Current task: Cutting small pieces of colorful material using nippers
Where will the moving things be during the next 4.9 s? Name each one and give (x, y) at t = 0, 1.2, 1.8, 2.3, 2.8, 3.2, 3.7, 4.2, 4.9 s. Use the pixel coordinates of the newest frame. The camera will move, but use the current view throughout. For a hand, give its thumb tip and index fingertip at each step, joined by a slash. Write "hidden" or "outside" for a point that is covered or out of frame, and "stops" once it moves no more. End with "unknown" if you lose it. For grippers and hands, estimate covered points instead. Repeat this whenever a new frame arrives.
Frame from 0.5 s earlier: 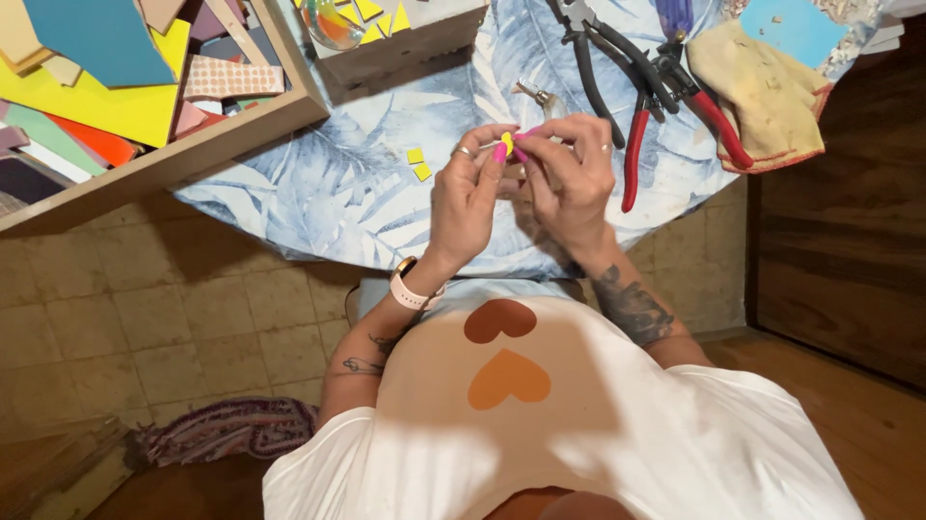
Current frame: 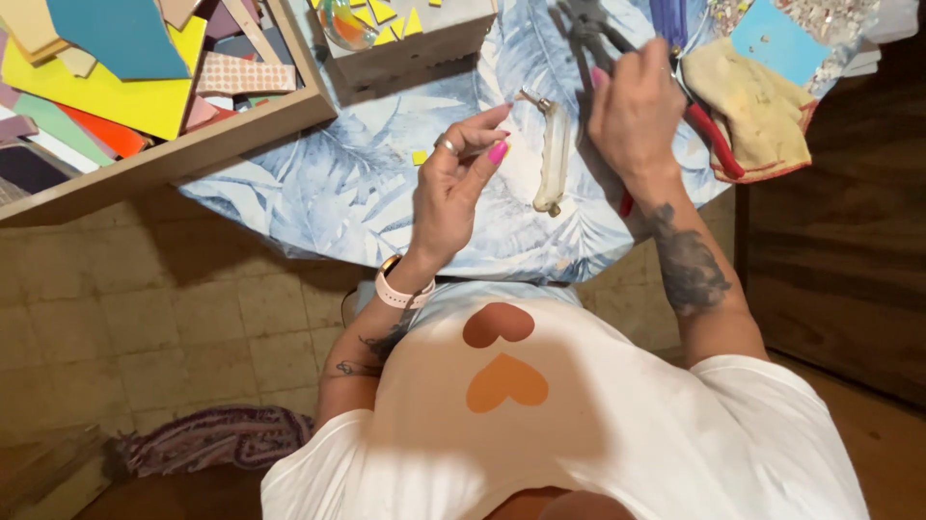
black-handled pliers: (606, 43) (570, 144) (570, 154) (574, 158) (575, 161) (573, 162) (571, 168) (574, 162) (632, 78)
small yellow tile piece: hidden (493, 117) (503, 124) (508, 132) (510, 134) (511, 135) (511, 140) (507, 133) (491, 146)
left hand: (499, 150)/(502, 145) (481, 110)/(488, 106) (483, 115)/(501, 116) (498, 121)/(490, 157) (505, 124)/(492, 158) (506, 127)/(495, 156) (502, 129)/(497, 161) (494, 121)/(492, 157) (477, 132)/(463, 173)
right hand: (603, 68)/(621, 84) (594, 174)/(601, 188) (591, 181)/(598, 191) (598, 186)/(606, 195) (593, 188)/(604, 191) (595, 197)/(597, 156) (604, 204)/(612, 193) (600, 198)/(599, 161) (606, 109)/(615, 107)

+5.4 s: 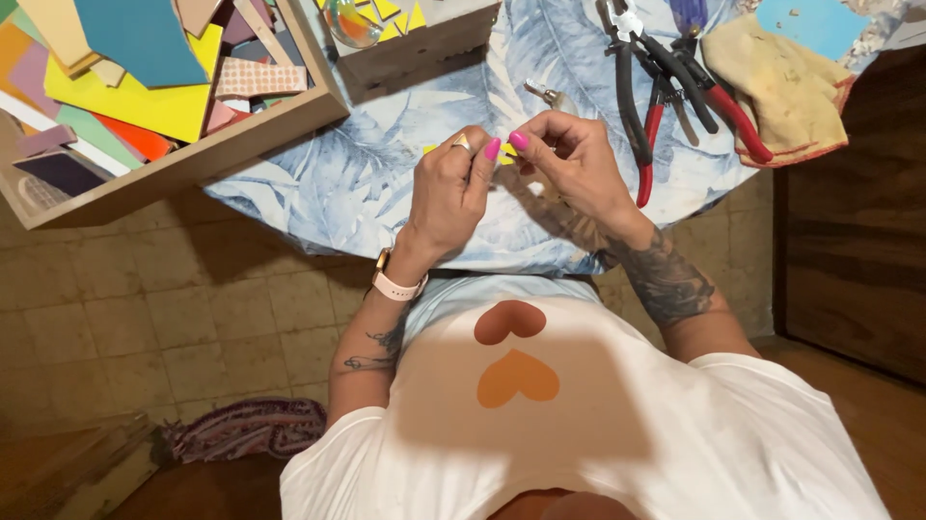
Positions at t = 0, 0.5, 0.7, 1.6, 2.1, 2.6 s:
small yellow tile piece: (506, 155) (512, 143) (517, 143) (516, 138) (528, 144) (517, 165)
left hand: (491, 140)/(484, 170) (481, 155)/(509, 120) (500, 159)/(515, 127) (505, 152)/(510, 130) (514, 161)/(522, 139) (525, 172)/(523, 150)
right hand: (513, 137)/(511, 146) (520, 131)/(518, 139) (524, 130)/(522, 136) (528, 137)/(521, 130) (538, 138)/(533, 132) (529, 159)/(524, 154)

